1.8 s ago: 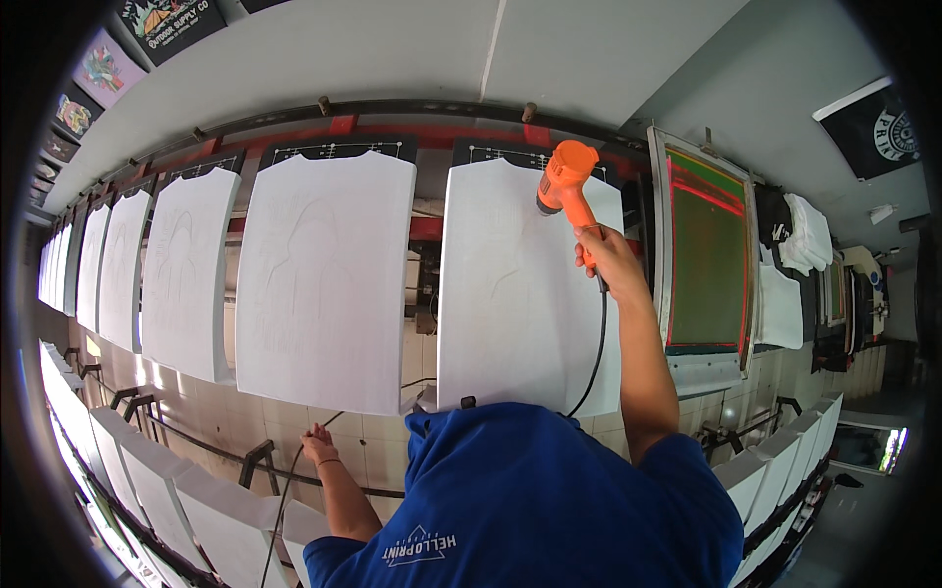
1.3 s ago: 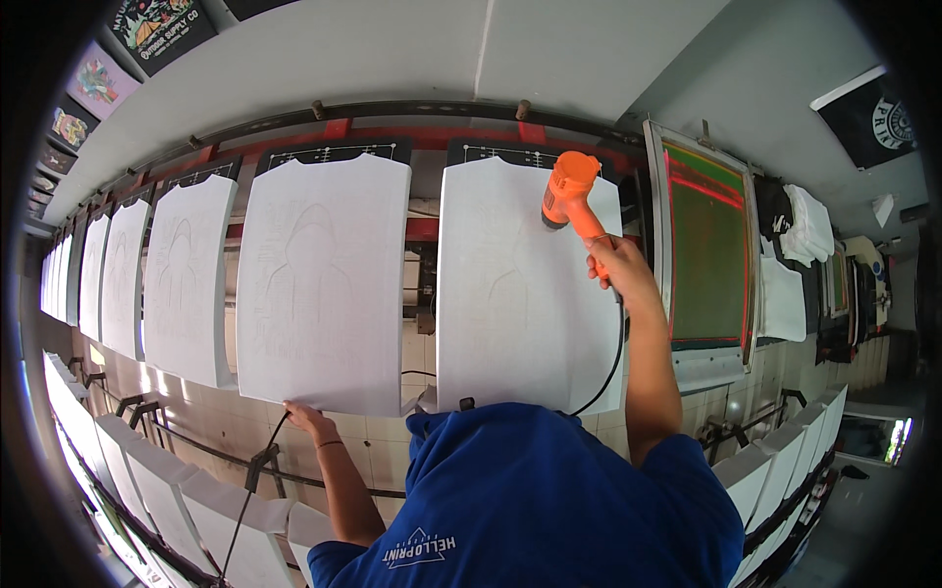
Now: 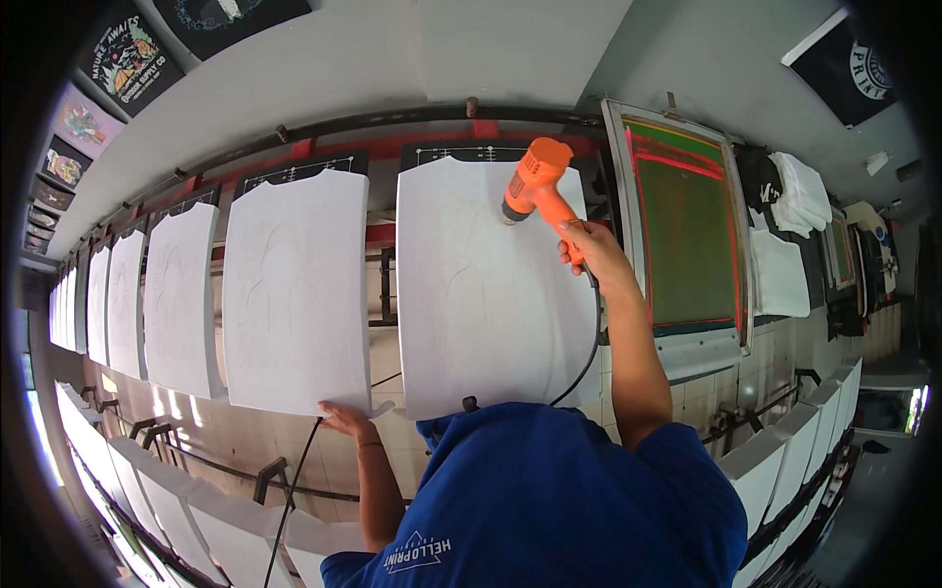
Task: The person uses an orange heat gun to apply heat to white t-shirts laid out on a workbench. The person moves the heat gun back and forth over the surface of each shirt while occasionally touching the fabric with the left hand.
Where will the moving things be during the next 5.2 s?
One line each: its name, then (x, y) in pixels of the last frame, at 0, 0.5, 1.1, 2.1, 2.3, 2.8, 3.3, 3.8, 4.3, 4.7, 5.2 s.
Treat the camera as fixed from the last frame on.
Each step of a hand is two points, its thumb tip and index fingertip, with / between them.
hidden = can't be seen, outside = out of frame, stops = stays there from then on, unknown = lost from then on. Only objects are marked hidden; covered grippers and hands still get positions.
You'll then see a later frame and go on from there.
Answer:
orange heat gun with black cord: (543, 188) (550, 208) (582, 230) (566, 243) (499, 252) (439, 261) (496, 256) (540, 268) (558, 276) (530, 280) (532, 287)
left hand: (318, 400)/(324, 407) (318, 401)/(321, 408) (315, 399)/(317, 413) (312, 398)/(317, 411) (312, 397)/(312, 408) (297, 433)/(305, 428) (316, 471)/(311, 451) outside outside outside/(244, 584) (337, 500)/(315, 504)
right hand: (562, 223)/(560, 236) (570, 245)/(569, 258) (594, 269)/(593, 282) (579, 294)/(577, 306) (530, 293)/(530, 306) (459, 313)/(466, 322) (518, 300)/(519, 310) (545, 312)/(545, 321) (568, 323)/(564, 330) (536, 331)/(536, 339) (547, 336)/(547, 345)

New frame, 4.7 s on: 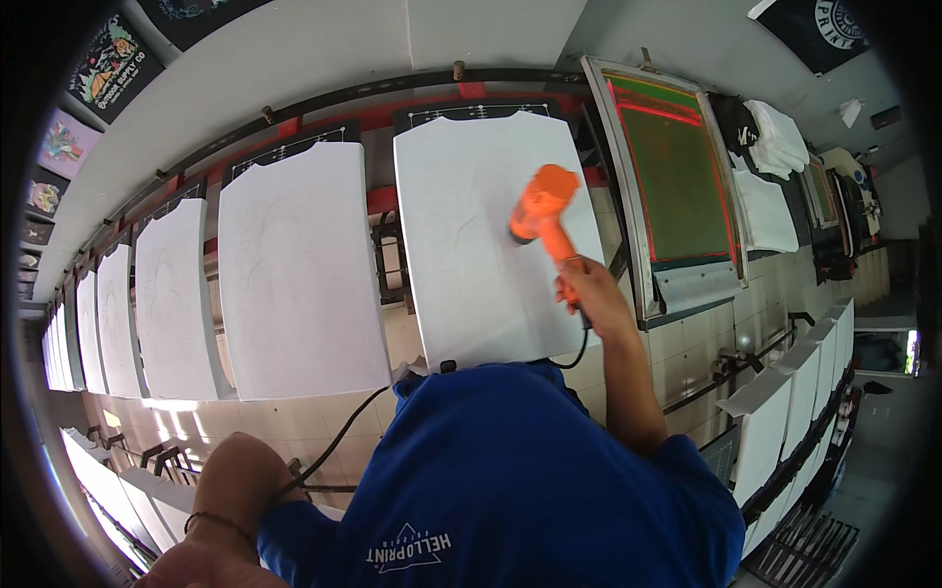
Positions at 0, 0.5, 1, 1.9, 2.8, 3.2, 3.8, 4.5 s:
orange heat gun with black cord: (546, 215) (549, 221) (542, 227) (622, 239) (605, 255) (579, 254) (468, 277) (484, 278)
left hand: (344, 581)/(309, 574) (408, 436)/(385, 443) (301, 360)/(289, 358) (287, 357)/(272, 370) stops
right hand: (559, 262)/(557, 272) (570, 266)/(568, 277) (561, 275)/(557, 286) (635, 278)/(629, 291) (621, 297)/(615, 306) (600, 300)/(592, 309) (505, 324)/(506, 333) (526, 325)/(526, 331)

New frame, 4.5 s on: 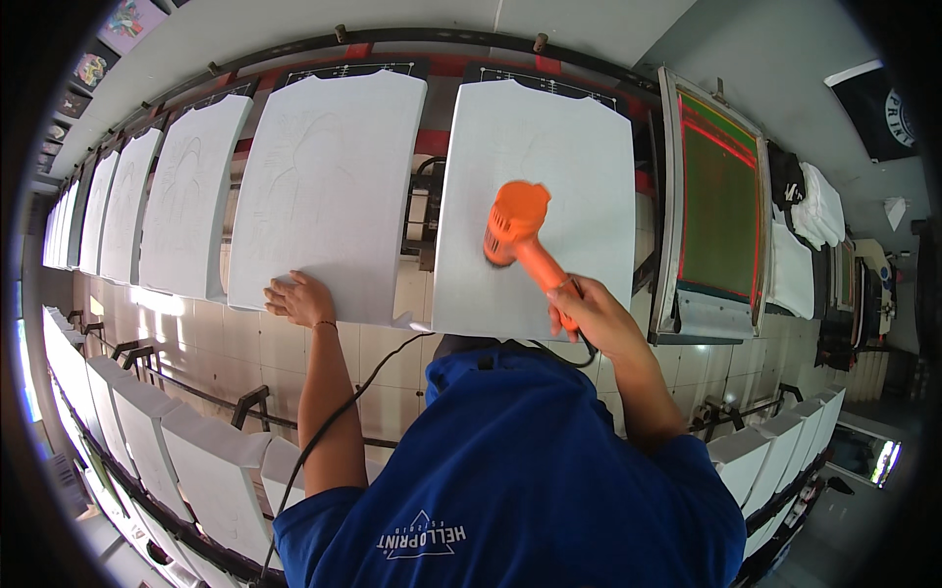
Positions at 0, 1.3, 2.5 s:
orange heat gun with black cord: (521, 232) (579, 226) (623, 224)
right hand: (551, 291)/(548, 299) (599, 284)/(595, 293) (628, 280)/(618, 289)

